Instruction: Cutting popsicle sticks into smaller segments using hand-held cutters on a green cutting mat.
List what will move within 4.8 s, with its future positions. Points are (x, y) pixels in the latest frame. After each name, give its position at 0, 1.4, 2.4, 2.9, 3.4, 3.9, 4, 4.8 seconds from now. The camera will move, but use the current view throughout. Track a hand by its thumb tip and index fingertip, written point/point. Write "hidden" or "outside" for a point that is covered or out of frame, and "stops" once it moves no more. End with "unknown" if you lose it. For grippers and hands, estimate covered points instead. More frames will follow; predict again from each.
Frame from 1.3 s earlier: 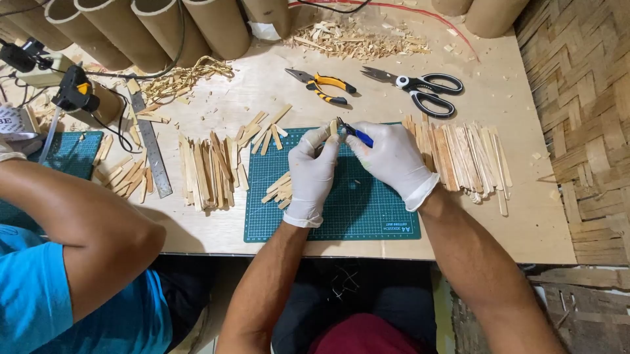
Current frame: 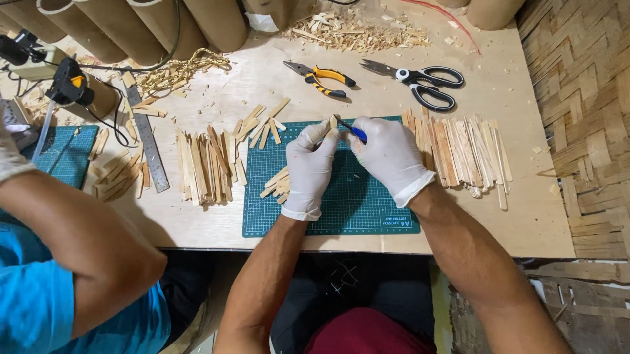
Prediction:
blue-handled cutters: (353, 131) (364, 113) (365, 114) (359, 118) (351, 130) (351, 130) (352, 131) (351, 123)
short popsicle stick piece: hidden hidden (290, 127) (333, 125) (329, 124) (330, 122) stops
left hand: (337, 128)/(336, 121) (286, 151)/(286, 149) (299, 126)/(304, 125) (336, 124)/(334, 119) (331, 126)/(332, 122) (330, 127)/(329, 119) (330, 126)/(329, 120) (339, 125)/(334, 117)
right hand: (349, 136)/(353, 129) (357, 117)/(371, 120) (346, 115)/(350, 114) (335, 123)/(342, 132) (335, 125)/(341, 129) (340, 125)/(345, 128) (341, 125)/(346, 129) (347, 127)/(360, 129)

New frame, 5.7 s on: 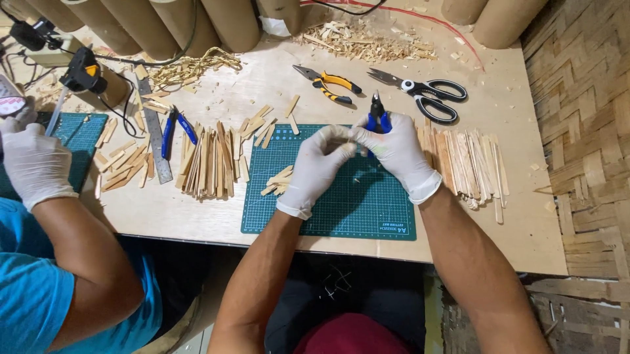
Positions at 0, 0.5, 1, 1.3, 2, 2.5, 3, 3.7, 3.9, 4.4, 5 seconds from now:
blue-handled cutters: (377, 114) (357, 132) (357, 134) (356, 135) (356, 130) (357, 125) (371, 116) (368, 119) (369, 119) (367, 121) (363, 125)
short popsicle stick piece: (354, 144) (337, 124) (338, 125) (338, 126) (339, 124) (335, 122) hidden hidden hidden hidden hidden
short popsicle stick piece: hidden hidden hidden hidden hidden hidden hidden hidden (281, 134) (277, 165) (277, 165)
left hand: (365, 146)/(360, 136) (340, 130)/(338, 123) (341, 132)/(339, 123) (341, 132)/(342, 126) (339, 134)/(335, 114) (341, 129)/(338, 116) (278, 155)/(276, 150) (267, 134)/(268, 134) (278, 144)/(279, 143) (270, 130)/(271, 127) (269, 115)/(271, 109)
right hand: (346, 128)/(354, 127) (345, 127)/(356, 141) (352, 136)/(355, 130) (351, 134)/(356, 131) (348, 131)/(365, 140) (349, 125)/(365, 131) (364, 115)/(375, 124) (365, 122)/(374, 121) (363, 121)/(372, 120) (361, 123)/(370, 122) (354, 128)/(366, 131)

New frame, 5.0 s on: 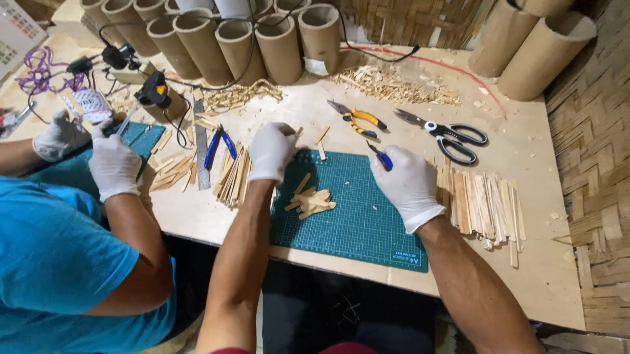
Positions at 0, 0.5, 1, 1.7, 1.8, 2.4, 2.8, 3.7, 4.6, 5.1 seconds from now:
blue-handled cutters: (381, 156) (374, 164) (373, 166) (370, 168) (371, 168) (370, 167) (370, 164) (378, 159) (370, 164) (370, 166)
short popsicle stick piece: (297, 133) (352, 153) (346, 163) (352, 164) (353, 163) (352, 164) (354, 160) (342, 152) (352, 155) (352, 155)
left hand: (298, 139)/(301, 135) (349, 157)/(354, 163) (350, 163)/(351, 161) (352, 167)/(353, 159) (352, 167)/(354, 158) (352, 165)/(355, 160) (355, 163)/(356, 158) (351, 155)/(348, 154) (361, 158)/(357, 150) (359, 158)/(355, 150)
right hand: (373, 158)/(384, 162) (366, 161)/(373, 168) (362, 165)/(368, 170) (363, 167)/(369, 166) (364, 168)/(370, 166) (364, 168)/(369, 164) (366, 166)/(373, 167) (368, 158)/(380, 165) (360, 161)/(366, 159) (361, 163)/(366, 161)

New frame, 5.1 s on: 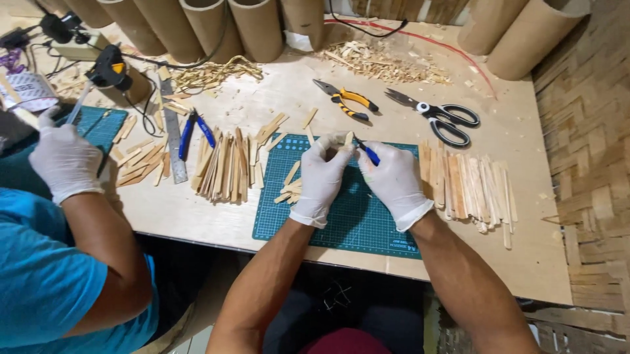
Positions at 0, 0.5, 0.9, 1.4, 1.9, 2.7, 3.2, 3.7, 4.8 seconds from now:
blue-handled cutters: (367, 151) (367, 150) (367, 149) (370, 145) (376, 141) (368, 154) (364, 156) (362, 153) (373, 150)
left hand: (356, 144)/(351, 135) (357, 145)/(353, 138) (359, 146)/(354, 141) (355, 146)/(343, 133) (277, 144)/(275, 144) (345, 148)/(350, 145) (349, 149)/(349, 141) (349, 147)/(348, 139) (340, 144)/(349, 133)
right hand: (358, 148)/(363, 147) (359, 148)/(367, 153) (361, 151)/(372, 160) (361, 143)/(376, 154) (366, 143)/(378, 145) (359, 153)/(365, 151) (357, 156)/(361, 150) (358, 156)/(365, 156) (362, 146)/(376, 157)

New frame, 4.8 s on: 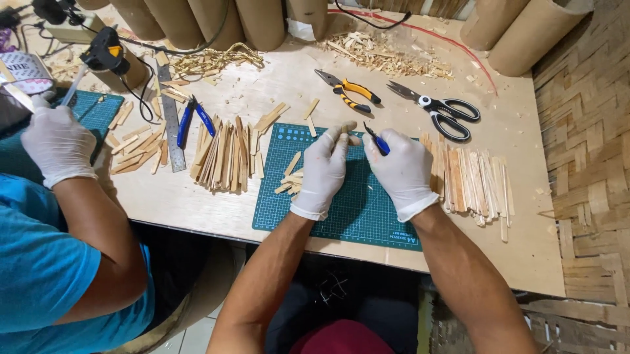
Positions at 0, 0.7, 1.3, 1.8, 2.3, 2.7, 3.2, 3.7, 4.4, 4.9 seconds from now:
blue-handled cutters: (377, 141) (367, 145) (363, 140) (369, 137) (375, 138) stops
short popsicle stick piece: (352, 141) (350, 134) (348, 132) (322, 135) hidden hidden hidden hidden hidden hidden
short popsicle stick piece: hidden hidden hidden hidden hidden hidden (348, 122) (354, 133) stops
left hand: (344, 134)/(355, 123) (354, 137)/(354, 133) (354, 135)/(350, 130) (329, 132)/(323, 125) (306, 128)/(307, 128) (303, 119)/(298, 120) (349, 123)/(353, 130) (355, 139)/(357, 138) stops
right hand: (366, 137)/(380, 148) (363, 148)/(367, 143) (361, 142)/(375, 150) (363, 141)/(375, 145) (372, 145)/(380, 143) (373, 145)/(381, 142) (365, 140)/(374, 143) stops

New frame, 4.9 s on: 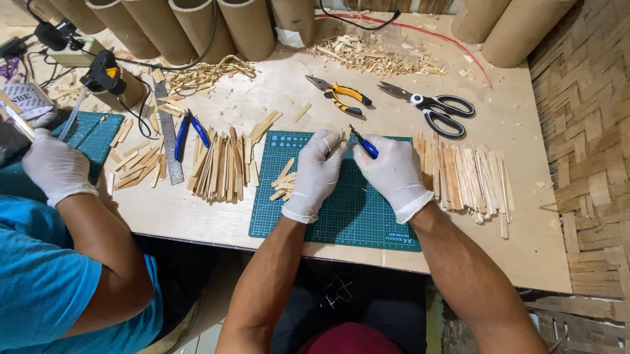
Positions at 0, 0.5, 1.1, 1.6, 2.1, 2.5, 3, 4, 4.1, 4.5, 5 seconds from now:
left hand: (347, 143)/(348, 139) (346, 142)/(346, 137) (343, 141)/(344, 135) (342, 139)/(344, 136) (340, 138)/(341, 136) (337, 139)/(344, 129) (350, 142)/(346, 131) (353, 143)/(349, 136) (352, 143)/(349, 135) (351, 143)/(347, 137) (349, 139)/(340, 126)

